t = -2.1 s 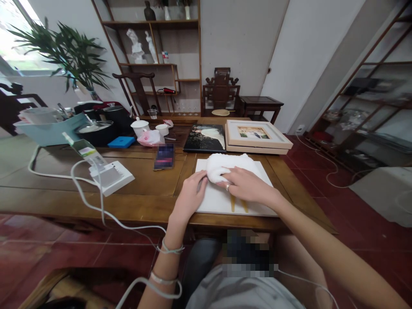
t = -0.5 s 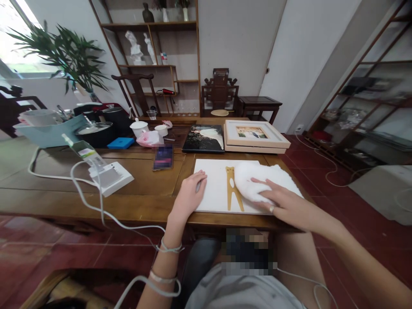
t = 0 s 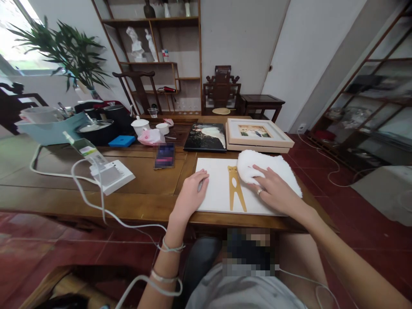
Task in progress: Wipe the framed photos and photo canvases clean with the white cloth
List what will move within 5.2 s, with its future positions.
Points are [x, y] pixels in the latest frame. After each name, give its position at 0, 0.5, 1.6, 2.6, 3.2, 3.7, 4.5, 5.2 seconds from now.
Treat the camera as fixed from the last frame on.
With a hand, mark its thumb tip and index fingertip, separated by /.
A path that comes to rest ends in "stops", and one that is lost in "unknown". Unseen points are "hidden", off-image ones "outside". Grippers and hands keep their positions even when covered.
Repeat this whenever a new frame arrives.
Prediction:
white cloth: [267, 172] [272, 186] [271, 191] [261, 186] [251, 175] [240, 184] [241, 168] [252, 179]
right hand: [254, 186]/[247, 185] [261, 206]/[249, 206] [250, 209]/[243, 206] [243, 208]/[237, 206] [235, 192]/[229, 188] [224, 211]/[222, 210] [226, 180]/[219, 177] [258, 201]/[252, 201]

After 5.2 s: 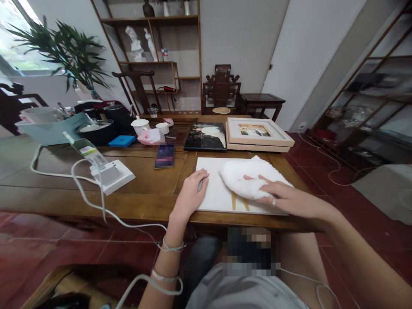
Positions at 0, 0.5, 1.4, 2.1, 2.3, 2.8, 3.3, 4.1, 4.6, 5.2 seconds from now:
white cloth: [252, 178] [248, 170] [265, 167] [282, 206] [272, 189] [250, 169] [254, 197] [268, 168] [243, 164] [253, 191]
left hand: [208, 179]/[213, 176] [208, 179]/[213, 176] [208, 179]/[212, 176] [208, 179]/[213, 176] [208, 179]/[212, 176] [207, 179]/[212, 176] [204, 178]/[206, 173] [205, 178]/[202, 170] [204, 177]/[204, 171] [201, 177]/[196, 172]
right hand: [258, 200]/[252, 200] [231, 185]/[224, 181] [261, 185]/[253, 184] [277, 240]/[264, 240] [266, 211]/[252, 209] [230, 179]/[226, 179] [253, 227]/[246, 230] [248, 175]/[243, 174] [225, 179]/[223, 176] [257, 214]/[249, 214]

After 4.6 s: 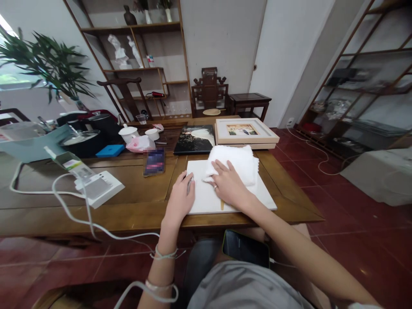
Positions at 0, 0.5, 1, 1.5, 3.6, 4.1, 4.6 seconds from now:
white cloth: [232, 165] [240, 191] [285, 173] [284, 170] [265, 174] stops
left hand: [194, 181]/[194, 174] [191, 181]/[187, 176] [189, 178]/[187, 178] [186, 178]/[185, 176] unknown
right hand: [214, 180]/[213, 177] [244, 213]/[238, 214] [273, 186]/[266, 184] [271, 188]/[267, 192] [214, 156]/[223, 163] [197, 156]/[191, 146] [196, 146]/[184, 141]

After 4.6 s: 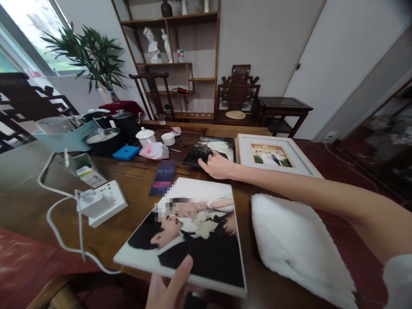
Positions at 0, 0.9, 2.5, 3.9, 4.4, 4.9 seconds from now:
white cloth: [299, 243] [299, 243] [299, 243] outside [326, 263] [318, 244]
white couple portrait canvas: hidden [201, 182] hidden [212, 158] stops
dark wedding photo canvas: [210, 153] [218, 144] [210, 160] [208, 279] [227, 277] [243, 275]
right hand: [211, 169]/[199, 160] [217, 147]/[204, 145] [209, 179]/[201, 172] outside [363, 305]/outside [321, 279]/[300, 273]

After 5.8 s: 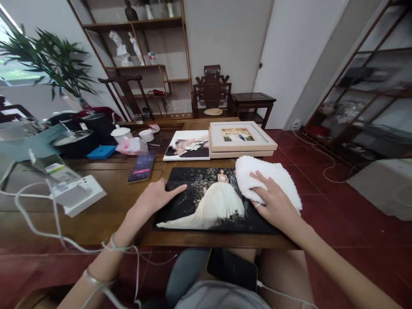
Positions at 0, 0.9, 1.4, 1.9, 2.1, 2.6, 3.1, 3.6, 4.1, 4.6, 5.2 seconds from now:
white cloth: [267, 182] [255, 171] [255, 171] [251, 191] [245, 199] [244, 170] [224, 190] [226, 172] [224, 197] [228, 168] [229, 197]
left hand: [186, 186]/[170, 193] [181, 205]/[186, 196] [183, 210]/[185, 196] [182, 210]/[185, 197] [182, 209]/[185, 197] [183, 208]/[186, 195] [183, 208]/[185, 195] [183, 208]/[185, 195] [178, 206]/[186, 196] stops
right hand: [257, 198]/[247, 191] [248, 185]/[237, 178] [248, 185]/[236, 178] [250, 218]/[235, 214] [253, 229]/[233, 227] [243, 188]/[232, 185] [230, 216]/[211, 213] [218, 190]/[207, 184] [219, 227]/[204, 219] [220, 187]/[212, 182] [230, 228]/[214, 223]

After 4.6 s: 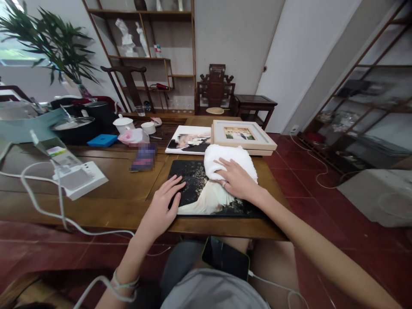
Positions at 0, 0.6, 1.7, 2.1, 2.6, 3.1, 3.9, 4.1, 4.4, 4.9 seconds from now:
white cloth: [230, 164] [229, 190] [239, 193] [249, 164] [251, 202] [245, 176] [255, 194] [260, 209] [248, 177] [247, 176]
right hand: [221, 181]/[213, 176] [229, 218]/[214, 213] [241, 223]/[226, 220] [243, 178]/[235, 175] [250, 237]/[234, 231] [245, 197]/[231, 196] [258, 223]/[238, 219] [264, 242]/[241, 237] [248, 196]/[232, 193] [247, 198]/[231, 195]

